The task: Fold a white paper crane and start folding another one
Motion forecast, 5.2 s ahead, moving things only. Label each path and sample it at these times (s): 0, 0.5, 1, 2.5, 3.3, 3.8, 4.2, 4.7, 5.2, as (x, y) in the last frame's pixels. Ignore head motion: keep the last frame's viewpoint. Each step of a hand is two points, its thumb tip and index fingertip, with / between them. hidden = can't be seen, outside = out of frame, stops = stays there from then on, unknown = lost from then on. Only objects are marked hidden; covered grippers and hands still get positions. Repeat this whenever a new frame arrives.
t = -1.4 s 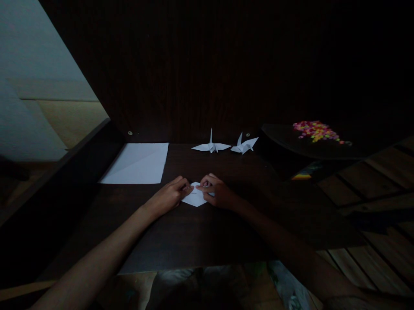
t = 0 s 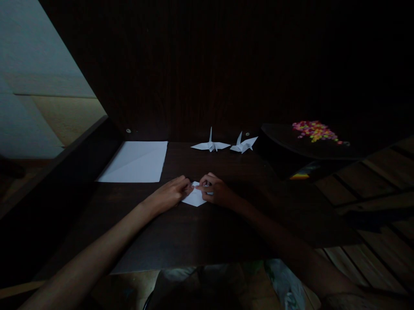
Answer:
left hand: (192, 190)/(192, 192) (187, 191)/(194, 190) (192, 191)/(192, 193) (191, 193)/(192, 193) (190, 192)/(191, 194) (188, 194)/(192, 192) (186, 192)/(192, 189) (186, 192)/(188, 190) (193, 199)/(192, 186)

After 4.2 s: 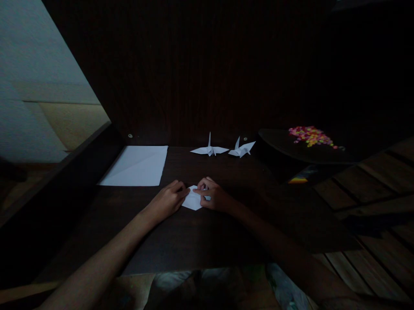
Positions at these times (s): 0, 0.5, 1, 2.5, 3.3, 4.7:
left hand: (186, 195)/(191, 193) (185, 196)/(188, 194) (192, 202)/(191, 190) (191, 208)/(195, 193) (193, 206)/(194, 193) (188, 208)/(197, 201)
right hand: (200, 197)/(191, 196) (198, 197)/(191, 196) (203, 200)/(192, 196) (199, 201)/(193, 195) (208, 203)/(204, 196) (209, 206)/(195, 194)

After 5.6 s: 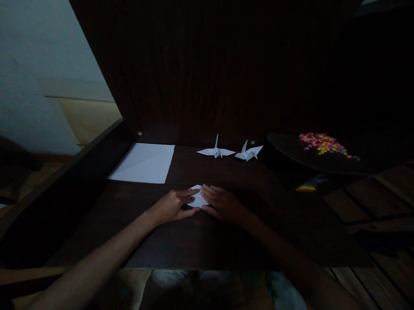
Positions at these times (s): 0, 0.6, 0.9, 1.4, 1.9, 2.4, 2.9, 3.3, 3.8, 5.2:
left hand: (197, 211)/(197, 205) (196, 210)/(202, 205) (197, 206)/(201, 205) (197, 200)/(198, 200) (198, 206)/(204, 205) (198, 201)/(198, 205) (198, 200)/(198, 203) (197, 200)/(197, 203) stops
right hand: (203, 208)/(199, 195) (205, 211)/(199, 203) (204, 206)/(198, 203) (204, 199)/(200, 193) (202, 205)/(198, 204) (203, 202)/(200, 203) (202, 201)/(204, 202) (203, 200)/(205, 203) (203, 198)/(202, 201) (205, 194)/(202, 193)

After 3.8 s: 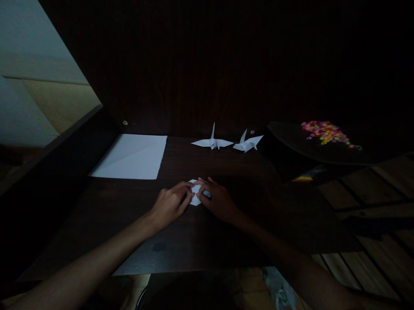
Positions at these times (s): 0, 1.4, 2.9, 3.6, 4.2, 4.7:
left hand: (191, 195)/(192, 197) (189, 195)/(193, 197) (189, 196)/(195, 191) (189, 197)/(195, 191) (184, 198)/(205, 187) (187, 198)/(204, 184)
right hand: (198, 193)/(197, 197) (201, 190)/(198, 188) (200, 195)/(196, 189) (199, 200)/(196, 187) (199, 197)/(197, 192) (198, 203)/(196, 187)

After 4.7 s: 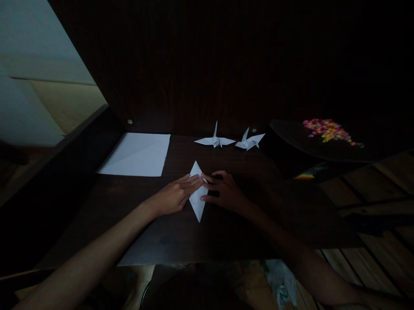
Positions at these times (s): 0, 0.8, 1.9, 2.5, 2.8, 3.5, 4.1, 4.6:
left hand: (191, 194)/(207, 181) (193, 193)/(204, 185) (192, 192)/(198, 181) (191, 192)/(196, 177) (191, 191)/(196, 182) (192, 193)/(195, 177) (192, 192)/(198, 172) (194, 194)/(202, 168)
right hand: (202, 200)/(199, 185) (204, 197)/(198, 184) (202, 196)/(199, 185) (202, 195)/(198, 177) (202, 194)/(197, 187) (202, 197)/(199, 181) (202, 198)/(197, 170) (203, 199)/(194, 168)

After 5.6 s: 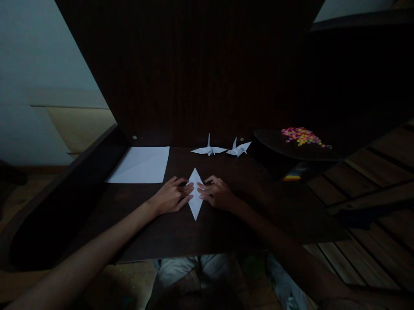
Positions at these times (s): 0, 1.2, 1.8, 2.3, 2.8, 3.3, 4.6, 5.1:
left hand: (191, 197)/(196, 190) (192, 198)/(193, 189) (192, 194)/(194, 181) (192, 191)/(191, 184) (195, 195)/(199, 190) (201, 207)/(201, 189) (195, 196)/(200, 188) (195, 187)/(193, 193)
right hand: (200, 197)/(196, 191) (200, 200)/(196, 187) (201, 190)/(197, 188) (202, 192)/(198, 192) (208, 196)/(200, 194) (205, 196)/(198, 193) (198, 193)/(198, 193) (224, 170)/(219, 159)

